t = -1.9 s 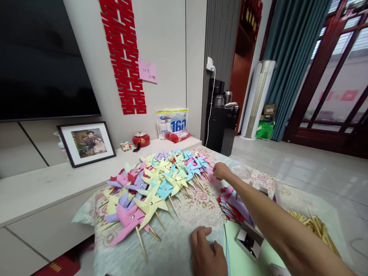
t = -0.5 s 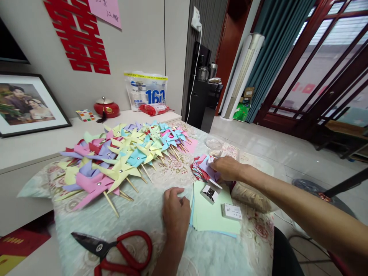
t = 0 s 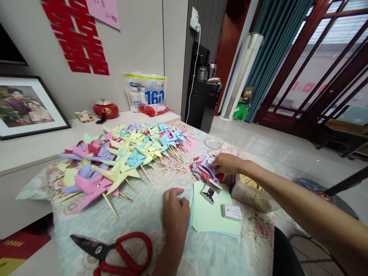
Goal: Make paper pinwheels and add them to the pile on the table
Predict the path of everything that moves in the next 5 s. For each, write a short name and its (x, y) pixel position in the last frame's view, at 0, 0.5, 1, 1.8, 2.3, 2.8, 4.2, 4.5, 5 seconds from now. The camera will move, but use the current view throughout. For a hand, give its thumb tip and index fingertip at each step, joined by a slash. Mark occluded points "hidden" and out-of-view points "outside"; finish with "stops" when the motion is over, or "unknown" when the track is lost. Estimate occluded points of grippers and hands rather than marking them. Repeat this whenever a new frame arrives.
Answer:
purple paper square: (208, 166) (207, 163) (209, 163) (205, 163) (204, 156) (187, 166) (183, 275) (178, 269) (176, 269)
small white packet: (211, 160) (212, 162) (212, 162) (211, 162) (218, 153) (217, 166) stops
left hand: (180, 200)/(182, 192) (199, 182)/(210, 174) (199, 179)/(213, 177) (202, 179)/(214, 172) (192, 170)/(200, 161) (182, 167)/(177, 164) outside outside/(166, 275) outside/(157, 267)
right hand: (218, 172)/(216, 173) (220, 168)/(217, 170) (222, 163)/(218, 167) (214, 167)/(212, 162) (222, 158)/(220, 154) (212, 159)/(210, 156) outside (192, 272)/(181, 255) (190, 267)/(179, 243)

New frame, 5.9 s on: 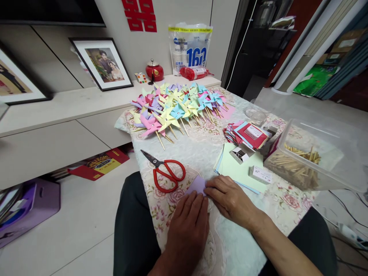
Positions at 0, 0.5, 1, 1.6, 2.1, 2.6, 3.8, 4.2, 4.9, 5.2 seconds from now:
purple paper square: (197, 186) (198, 188) (198, 189) (201, 189) (204, 188) (220, 190) (218, 197) (213, 194) stops
left hand: (203, 213)/(209, 200) (204, 216)/(207, 201) (204, 219)/(203, 203) (197, 211)/(199, 199) (195, 200)/(198, 197) (202, 198)/(210, 196) (214, 195)/(212, 197) (216, 197)/(211, 197) (219, 201)/(214, 191) (216, 201)/(211, 194)
right hand: (211, 195)/(203, 194) (211, 208)/(203, 201) (210, 209)/(205, 202) (223, 195)/(215, 191) (226, 193)/(218, 189) (233, 206)/(227, 178) (233, 200)/(227, 177) (226, 198)/(219, 194) (225, 198)/(223, 200) (225, 199)/(220, 181)

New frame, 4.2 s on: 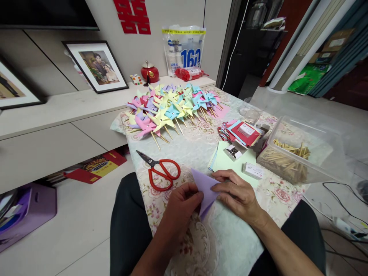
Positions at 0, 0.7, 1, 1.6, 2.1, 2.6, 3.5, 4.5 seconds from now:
purple paper square: (205, 190) (206, 186) (206, 188) (200, 188) (199, 186) (198, 185) (199, 186) (192, 193)
left hand: (207, 192)/(204, 193) (211, 197)/(206, 188) (208, 197)/(204, 191) (194, 214)/(200, 202) (199, 213)/(202, 199) (197, 214)/(201, 198) (203, 219)/(199, 198) (187, 209)/(185, 200)
right hand: (218, 193)/(210, 190) (217, 194)/(215, 196) (216, 195)/(211, 178) (208, 192)/(201, 182) (208, 191)/(202, 183) (208, 205)/(198, 195) (215, 198)/(204, 190) (194, 200)/(194, 192)

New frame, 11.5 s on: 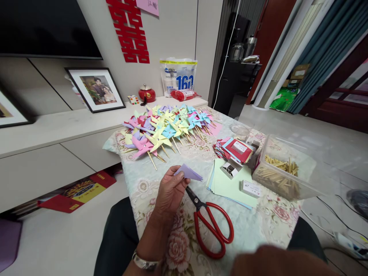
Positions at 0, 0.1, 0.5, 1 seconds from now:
purple paper square: (188, 172) (189, 172) (188, 172) (195, 184)
left hand: (185, 173)/(180, 168) (186, 172)/(180, 169) (192, 174)/(187, 171) (189, 170)/(198, 169)

